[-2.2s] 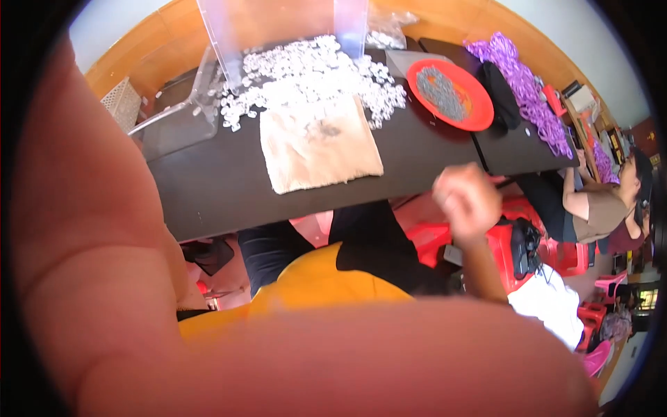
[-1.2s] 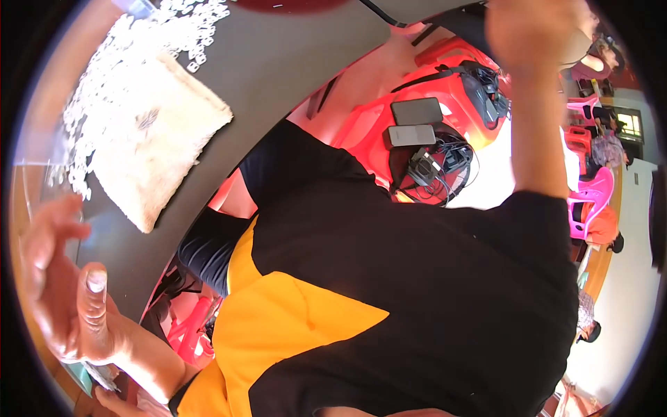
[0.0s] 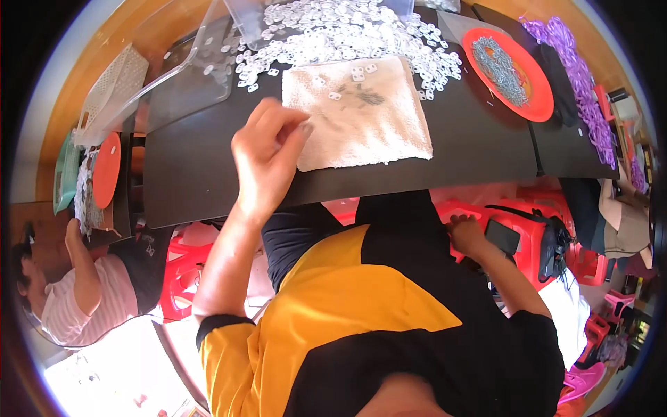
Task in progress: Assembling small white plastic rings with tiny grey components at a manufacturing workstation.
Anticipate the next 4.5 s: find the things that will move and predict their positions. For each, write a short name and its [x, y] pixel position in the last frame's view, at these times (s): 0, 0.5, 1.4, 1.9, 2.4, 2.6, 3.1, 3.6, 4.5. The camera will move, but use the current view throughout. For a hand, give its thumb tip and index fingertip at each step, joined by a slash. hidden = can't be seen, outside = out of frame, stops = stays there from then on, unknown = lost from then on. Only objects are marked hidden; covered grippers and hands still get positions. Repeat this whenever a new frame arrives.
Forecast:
white plastic oval piece with holes: [335, 96] [340, 90] [351, 80] [335, 94] [337, 79] [338, 73] [340, 58] [336, 57] [341, 58]
left hand: [307, 129]/[304, 123] [343, 112]/[337, 103] [342, 86]/[343, 93] [324, 81]/[325, 86] [324, 97]/[321, 91] [326, 94]/[323, 90] [345, 68]/[340, 55] [331, 62]/[324, 56] [330, 53]/[336, 59]
right hand: [451, 241]/[451, 233] [587, 378]/[563, 400] [371, 87]/[361, 76] [352, 64]/[346, 62] [353, 57]/[349, 59] [351, 64]/[349, 64] [351, 55]/[349, 53] [339, 50]/[340, 50] [351, 56]/[349, 55]

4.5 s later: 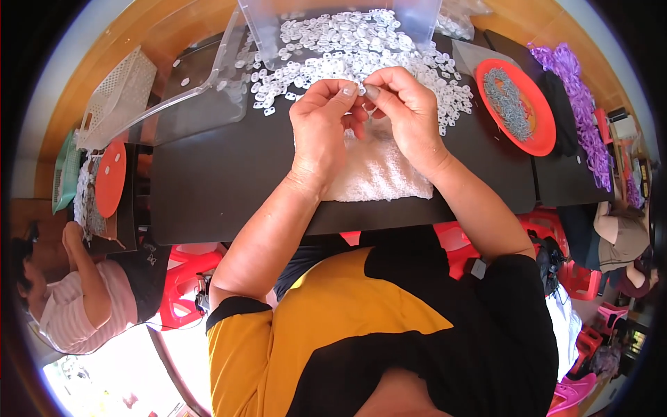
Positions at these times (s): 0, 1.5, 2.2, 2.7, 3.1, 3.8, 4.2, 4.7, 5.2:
white plastic oval cap: hidden hidden hidden hidden [385, 61] [401, 104] [399, 104] [397, 104] [402, 118]
left hand: [351, 85]/[356, 91] [358, 99]/[358, 101] [341, 93]/[343, 97] [344, 93]/[346, 96] [345, 92]/[347, 96] [341, 92]/[344, 95] [343, 92]/[348, 95] [344, 93]/[347, 96] [351, 94]/[352, 98]
right hand: [371, 90]/[369, 88] [369, 98]/[367, 99] [402, 50]/[395, 46] [390, 47]/[383, 44] [389, 69]/[384, 63] [417, 83]/[412, 79] [400, 100]/[401, 100] [409, 99]/[403, 95] [424, 118]/[417, 113]

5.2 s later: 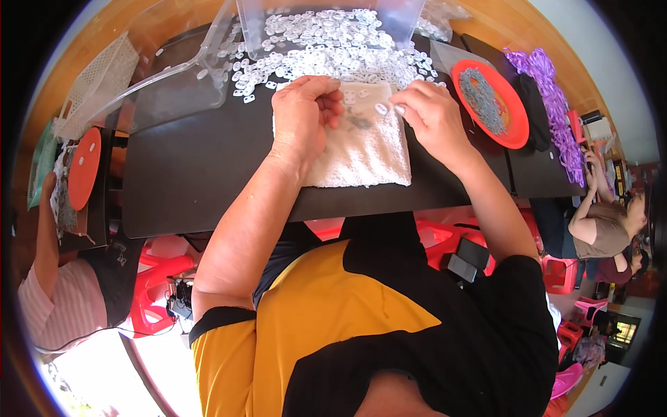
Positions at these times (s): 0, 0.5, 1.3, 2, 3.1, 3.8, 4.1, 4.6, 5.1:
white plastic oval piece with holes: hidden hidden hidden [360, 89] [360, 105] [361, 110] [361, 100] [309, 28] [292, 102]
white plastic oval cap: [381, 108] [378, 107] [358, 83] [363, 86] [362, 102] [363, 108] [362, 98] [309, 25] [291, 99]
left hand: [334, 82]/[335, 86] [341, 85]/[339, 88] [342, 89]/[340, 90] [367, 96]/[361, 78] [376, 114]/[364, 102] [380, 120]/[358, 110] [381, 113]/[363, 97] [342, 157]/[328, 144] [303, 118]/[282, 93]
right hand: [403, 110]/[397, 104] [383, 108]/[382, 102] [364, 81]/[359, 79] [374, 83]/[369, 79] [368, 94]/[366, 109] [370, 99]/[369, 115] [368, 93]/[368, 107] [325, 22]/[314, 29] [299, 85]/[295, 83]

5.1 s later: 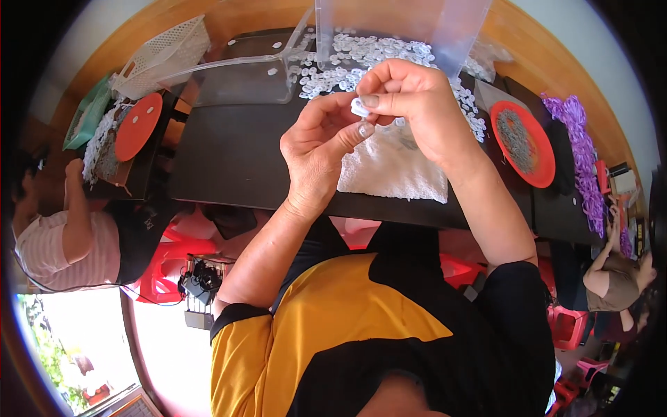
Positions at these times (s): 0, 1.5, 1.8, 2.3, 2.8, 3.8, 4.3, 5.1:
white plastic oval piece with holes: [360, 109] [337, 48] hidden hidden hidden hidden hidden hidden
white plastic oval cap: [360, 106] [337, 46] hidden hidden hidden hidden hidden hidden
left hand: [365, 125]/[351, 101] [373, 154]/[358, 137] [330, 132]/[329, 129] [309, 106]/[307, 102] [316, 111]/[313, 107] [307, 115]/[302, 108] [322, 123]/[318, 115] [386, 126]/[385, 126]
right hand: [369, 97]/[365, 94] [344, 49]/[341, 42] [276, 14]/[281, 7] [416, 123]/[413, 119] [405, 123]/[399, 123] [406, 127]/[402, 122] [408, 124]/[402, 118] [402, 131]/[394, 121]

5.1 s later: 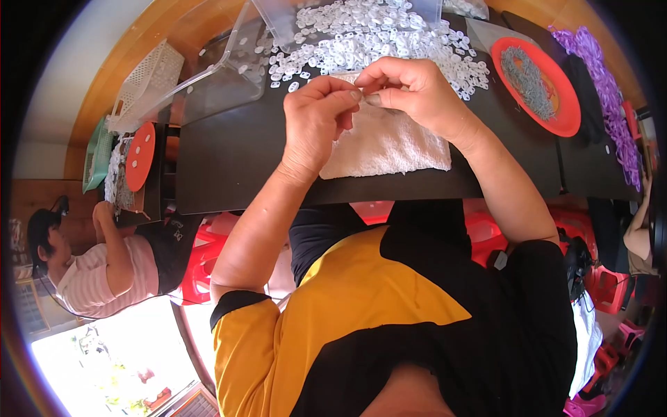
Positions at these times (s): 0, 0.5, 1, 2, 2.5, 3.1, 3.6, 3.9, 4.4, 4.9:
white plastic oval piece with holes: [360, 94] [342, 118] [351, 106] [371, 79] [368, 81] [366, 85] [362, 85] [365, 86] [363, 87] hidden
left hand: [355, 95]/[356, 96] [329, 94]/[332, 96] [341, 117]/[338, 109] [366, 80]/[367, 81] [364, 83]/[362, 81] [365, 86]/[363, 87] [362, 86]/[360, 88] [365, 88]/[364, 85] [365, 89]/[364, 93] [364, 96]/[360, 100]
right hand: [375, 95]/[362, 87] [377, 86]/[370, 82] [377, 87]/[371, 82] [380, 76]/[374, 75] [385, 79]/[378, 77] [383, 85]/[377, 83] [381, 88]/[372, 84] [387, 87]/[376, 81] [387, 88]/[378, 84] [381, 95]/[378, 91]

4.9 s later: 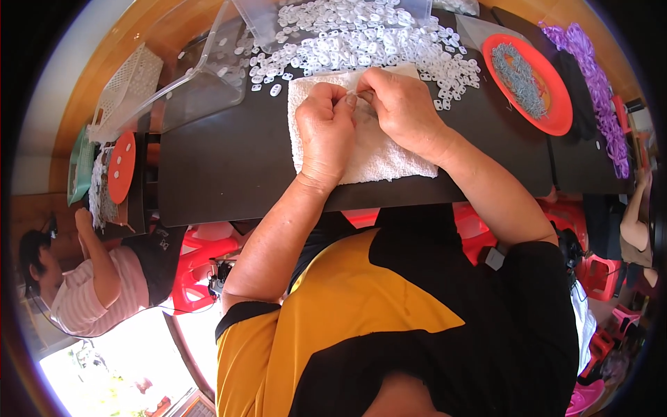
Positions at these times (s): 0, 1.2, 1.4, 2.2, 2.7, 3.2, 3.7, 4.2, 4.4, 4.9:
white plastic oval cap: hidden hidden [382, 39] [383, 81] [383, 81] [374, 77] [366, 74] [363, 82] stops
left hand: [351, 98]/[347, 102] [344, 88]/[344, 94] [346, 89]/[346, 94] [341, 91]/[343, 96] [341, 88]/[344, 96] [343, 87]/[347, 93] [349, 88]/[351, 94] [351, 95]/[353, 97] [351, 92]/[353, 97] [358, 88]/[358, 94]
right hand: [369, 96]/[365, 92] [411, 41]/[402, 37] [388, 40]/[383, 37] [383, 189]/[346, 170] [460, 343]/[446, 323] [395, 79]/[398, 74] [372, 72]/[367, 73] [370, 80]/[360, 77] [369, 82]/[359, 79] [372, 78]/[360, 72]

